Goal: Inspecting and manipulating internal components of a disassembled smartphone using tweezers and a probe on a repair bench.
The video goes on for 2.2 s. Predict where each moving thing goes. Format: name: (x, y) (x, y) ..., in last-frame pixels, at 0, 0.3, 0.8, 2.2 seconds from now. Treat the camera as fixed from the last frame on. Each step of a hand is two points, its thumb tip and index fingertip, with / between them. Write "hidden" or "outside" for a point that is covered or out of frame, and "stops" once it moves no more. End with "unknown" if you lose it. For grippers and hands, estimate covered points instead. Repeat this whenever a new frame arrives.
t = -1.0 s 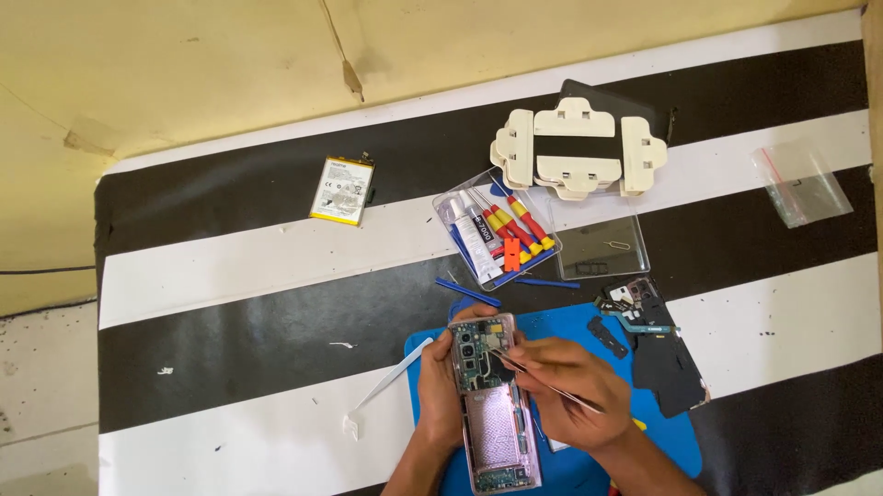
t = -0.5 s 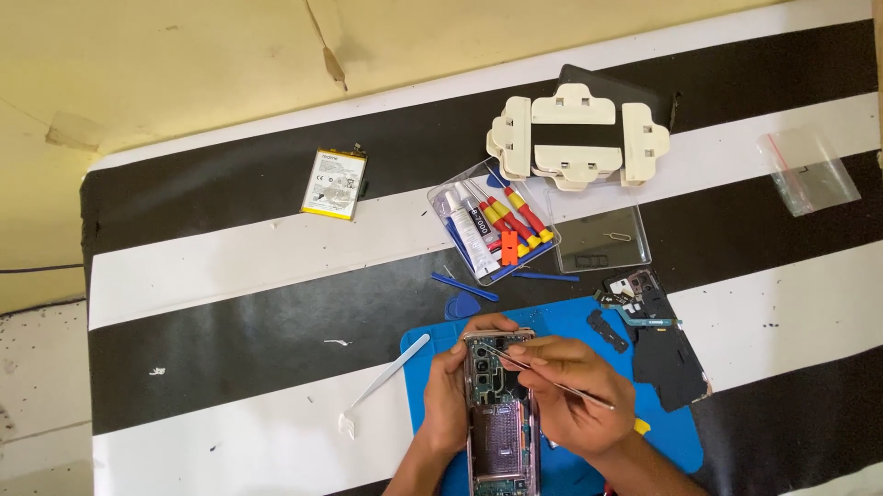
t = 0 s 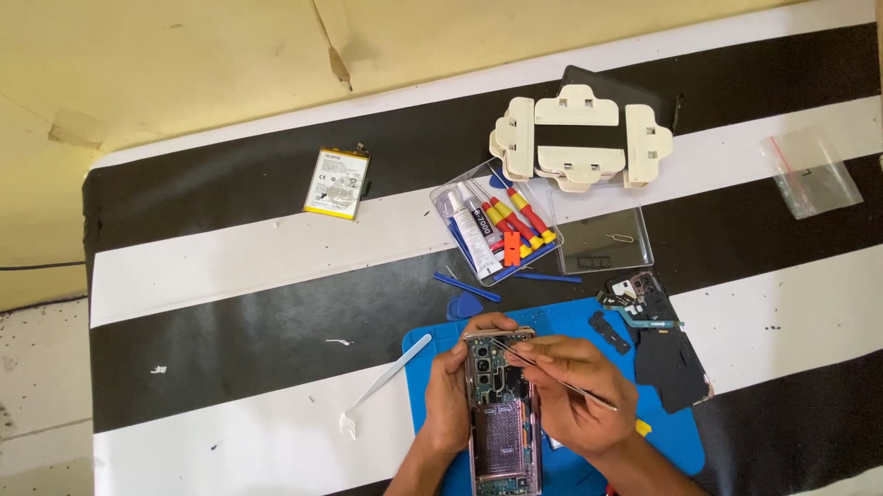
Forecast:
disassembled pink smartphone: (504, 416) (502, 415) (502, 416) (479, 386)
metal tweezers: (555, 376) (551, 374) (551, 372) (510, 390)
left hand: (466, 340)/(508, 328) (464, 341)/(507, 327) (465, 339)/(506, 326) (424, 310)/(460, 297)
right hand: (528, 375)/(542, 359) (523, 374)/(537, 360) (526, 374)/(534, 358) (483, 405)/(495, 376)

